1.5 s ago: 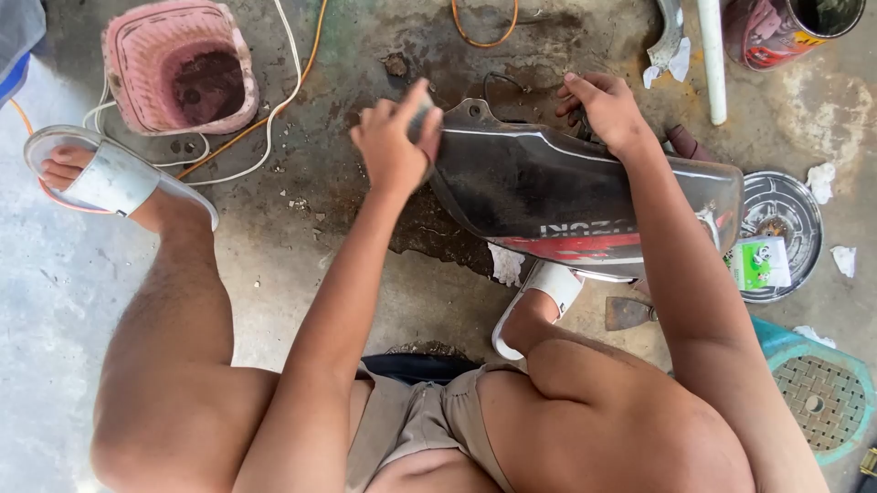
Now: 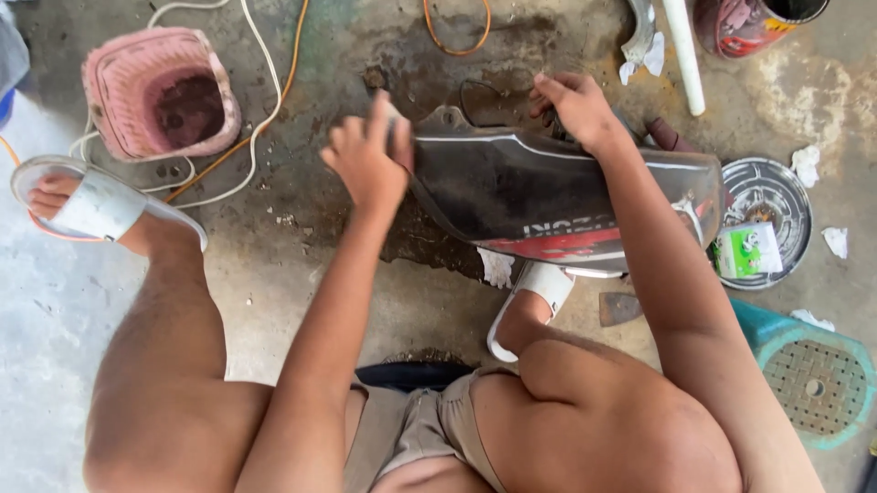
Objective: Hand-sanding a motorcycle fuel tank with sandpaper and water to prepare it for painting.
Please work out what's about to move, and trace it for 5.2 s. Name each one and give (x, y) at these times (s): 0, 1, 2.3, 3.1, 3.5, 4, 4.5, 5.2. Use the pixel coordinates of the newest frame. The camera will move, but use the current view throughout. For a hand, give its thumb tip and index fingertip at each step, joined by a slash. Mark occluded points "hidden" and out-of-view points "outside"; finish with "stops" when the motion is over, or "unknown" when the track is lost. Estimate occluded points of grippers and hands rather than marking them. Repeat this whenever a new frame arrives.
reddish-brown sandpaper sheet with pale backing: (397, 136) (394, 147) (436, 154) (465, 182) (453, 166) (418, 155) (401, 153) (441, 155)
left hand: (400, 122)/(385, 93) (391, 121)/(369, 94) (417, 157)/(417, 147) (364, 153)/(370, 142) (346, 155)/(350, 144) (363, 149)/(385, 146) (332, 163)/(372, 135) (339, 159)/(382, 136)
right hand: (542, 78)/(535, 98) (545, 79)/(538, 98) (464, 195)/(425, 160) (488, 219)/(460, 184) (472, 206)/(445, 175) (443, 196)/(413, 167) (424, 190)/(398, 163) (467, 193)/(434, 169)

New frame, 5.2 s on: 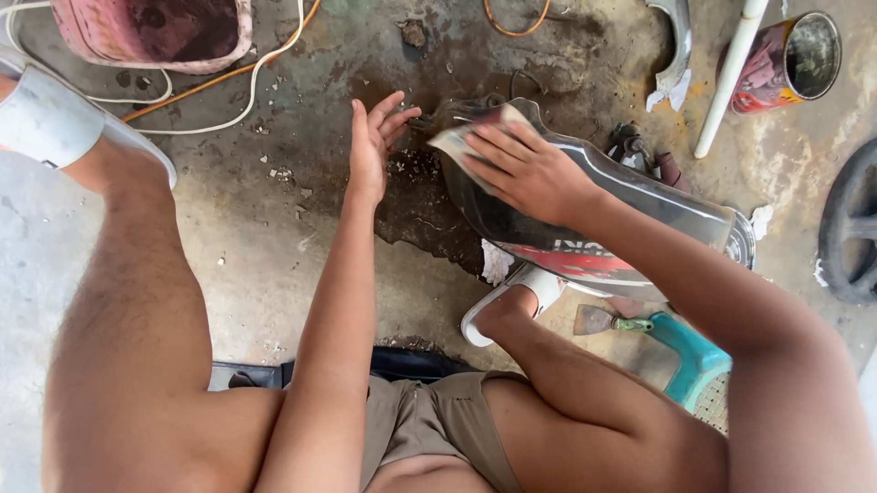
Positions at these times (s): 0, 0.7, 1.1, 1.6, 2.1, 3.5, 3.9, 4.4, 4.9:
reddish-brown sandpaper sheet with pale backing: (477, 140) (456, 163) (447, 119) (438, 166) (443, 174) (443, 164) (456, 118) (446, 175) (455, 133)
left hand: (353, 104)/(405, 94) (349, 102)/(403, 88) (345, 104)/(403, 91) (350, 102)/(406, 93) (356, 103)/(411, 96) (404, 124)/(398, 100) stops
right hand: (490, 190)/(466, 153) (513, 194)/(454, 190) (457, 171)/(442, 137) (460, 203)/(447, 185) (463, 209)/(446, 194) (458, 200)/(439, 180) (465, 171)/(449, 139) (471, 215)/(451, 188) (465, 179)/(449, 157)

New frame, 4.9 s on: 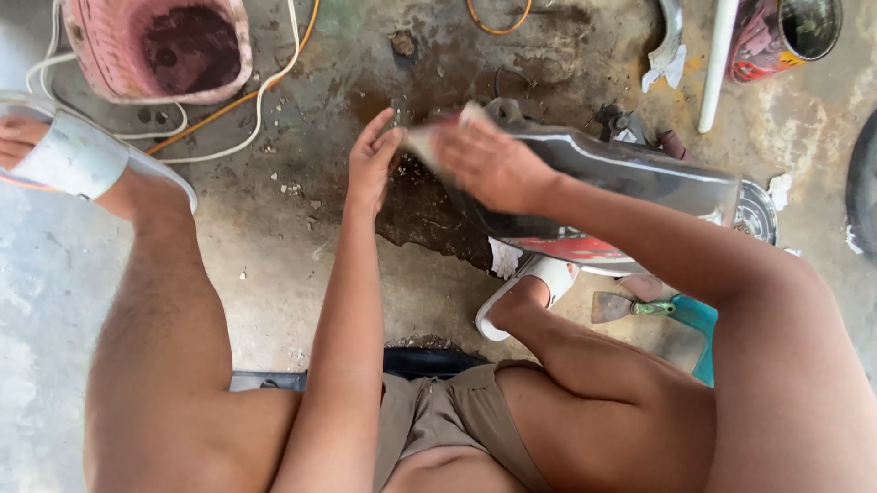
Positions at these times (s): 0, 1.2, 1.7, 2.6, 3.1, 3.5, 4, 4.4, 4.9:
reddish-brown sandpaper sheet with pale backing: (438, 137) (434, 171) (431, 179) (431, 162) (433, 174) (431, 144) (428, 166) (433, 133) (425, 155)
right hand: (454, 179)/(436, 161) (456, 204)/(441, 187) (452, 209)/(434, 193) (449, 196)/(432, 177) (457, 204)/(436, 186) (448, 183)/(430, 160) (451, 199)/(433, 179) (443, 178)/(431, 149) (468, 184)/(436, 169)

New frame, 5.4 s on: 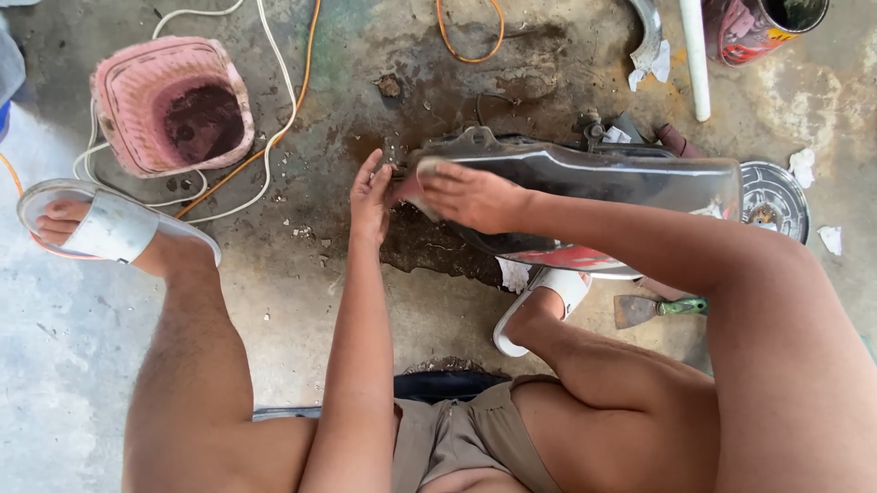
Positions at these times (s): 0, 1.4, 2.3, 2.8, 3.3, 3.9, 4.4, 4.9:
reddish-brown sandpaper sheet with pale backing: (417, 186) (428, 168) (504, 111) (451, 167) (458, 165) (430, 135) (423, 133) (420, 139)
right hand: (446, 212)/(422, 198) (454, 197)/(429, 184) (508, 157)/(490, 131) (454, 210)/(431, 192) (462, 236)/(435, 181) (424, 220)/(406, 148) (422, 216)/(401, 145) (420, 221)/(403, 156)

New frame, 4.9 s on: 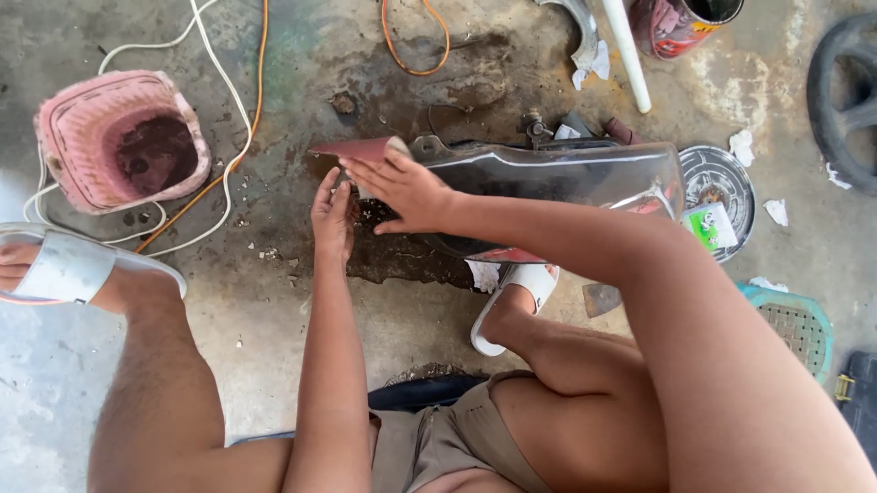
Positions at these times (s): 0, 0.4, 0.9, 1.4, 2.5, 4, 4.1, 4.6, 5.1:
reddish-brown sandpaper sheet with pale backing: (364, 155) (387, 163) (373, 160) (356, 156) (396, 169) (376, 174) (359, 170) (364, 170) (388, 169)
right hand: (375, 236)/(350, 172) (402, 238)/(370, 181) (390, 238)/(360, 179) (375, 237)/(347, 174) (418, 234)/(382, 184) (396, 239)/(369, 190) (383, 239)/(359, 187) (400, 237)/(367, 185) (417, 235)/(382, 185)

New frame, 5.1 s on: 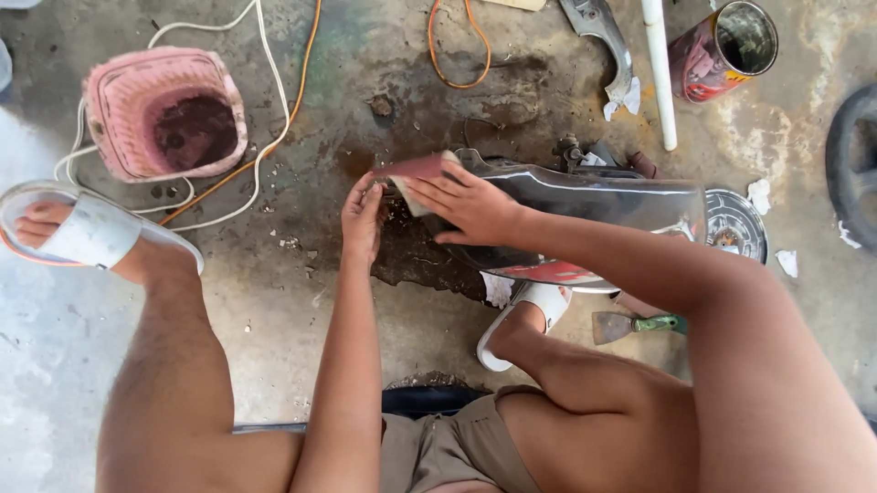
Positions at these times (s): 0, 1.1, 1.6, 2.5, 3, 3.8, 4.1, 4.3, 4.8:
reddish-brown sandpaper sheet with pale backing: (418, 175) (427, 184) (427, 183) (418, 186) (422, 182) (408, 181) (391, 170) (405, 174) (384, 178)
right hand: (437, 243)/(411, 190) (445, 247)/(422, 198) (447, 246)/(424, 197) (442, 246)/(415, 200) (443, 244)/(419, 196) (436, 244)/(417, 197) (419, 235)/(400, 185) (433, 239)/(410, 189) (417, 241)/(399, 193)

